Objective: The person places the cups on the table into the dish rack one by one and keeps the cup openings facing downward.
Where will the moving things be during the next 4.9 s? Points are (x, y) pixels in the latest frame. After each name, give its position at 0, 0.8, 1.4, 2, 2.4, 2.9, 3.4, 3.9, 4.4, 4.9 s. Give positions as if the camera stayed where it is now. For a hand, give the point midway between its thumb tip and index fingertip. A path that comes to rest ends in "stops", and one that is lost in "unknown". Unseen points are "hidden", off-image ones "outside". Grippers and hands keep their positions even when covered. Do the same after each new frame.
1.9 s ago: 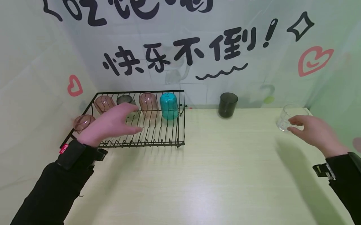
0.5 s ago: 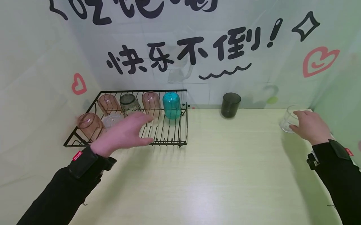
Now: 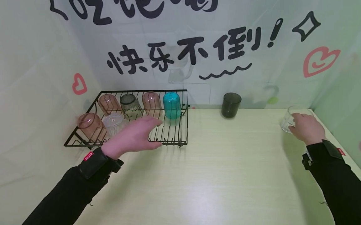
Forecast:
clear ribbed glass: (294, 120) (292, 122) (279, 124) (255, 127) (240, 127) (228, 126) (220, 125) (214, 124) (210, 125) (209, 124)
left hand: (160, 133) (163, 136) (170, 137) (176, 137) (178, 137) (182, 136) (187, 133) (195, 132) (201, 132) (200, 127)
right hand: (285, 122) (285, 123) (275, 125) (256, 126) (243, 129) (234, 131) (226, 131) (222, 132) (219, 135) (218, 135)

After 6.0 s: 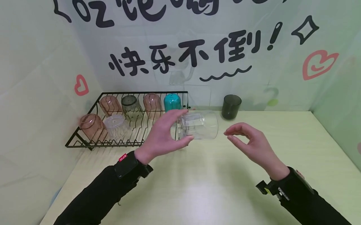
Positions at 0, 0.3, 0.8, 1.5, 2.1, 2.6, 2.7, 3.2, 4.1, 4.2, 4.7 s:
clear ribbed glass: (199, 125) (186, 122) (172, 119) (154, 118) (148, 121) (147, 123) (148, 123) (146, 125) (144, 127) stops
left hand: (187, 124) (177, 120) (166, 117) (151, 114) (144, 115) (144, 119) (144, 120) (143, 125) (144, 123) stops
right hand: (223, 135) (227, 134) (234, 134) (239, 134) (240, 135) (242, 137) stops

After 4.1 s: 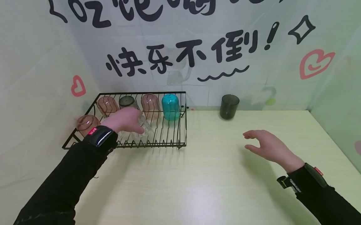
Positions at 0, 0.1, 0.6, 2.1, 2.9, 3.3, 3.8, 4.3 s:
left hand: (142, 124) (143, 124) (144, 124) (149, 114) (160, 123) (165, 128) (175, 136) (179, 139)

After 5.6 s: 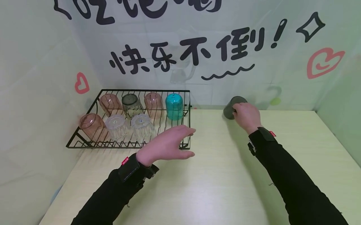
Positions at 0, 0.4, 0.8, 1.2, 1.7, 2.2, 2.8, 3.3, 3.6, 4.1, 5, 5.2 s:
dark gray translucent cup: (234, 108) (229, 108) (222, 110) (220, 110) (213, 111) (208, 112) (208, 112) (206, 110) (200, 108) (186, 106) (174, 111) (174, 115)
left hand: (191, 141) (191, 137) (192, 131) (194, 124) (193, 117) (195, 115) (196, 113) (194, 110) (189, 107) (176, 105) (169, 110) (169, 115)
right hand: (230, 112) (227, 113) (224, 116) (223, 117) (219, 118) (217, 118) (217, 118) (216, 118) (217, 116) (221, 124) (227, 139) (228, 141)

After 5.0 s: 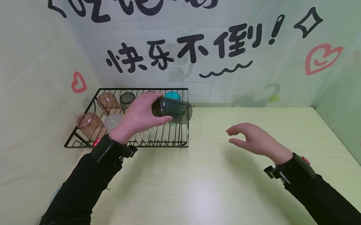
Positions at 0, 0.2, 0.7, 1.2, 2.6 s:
dark gray translucent cup: (172, 110) (172, 114) (171, 119) (169, 126) hidden
left hand: (167, 108) (167, 113) (165, 118) (164, 125) unknown
right hand: (225, 137) (227, 139) (229, 142) (231, 144) unknown

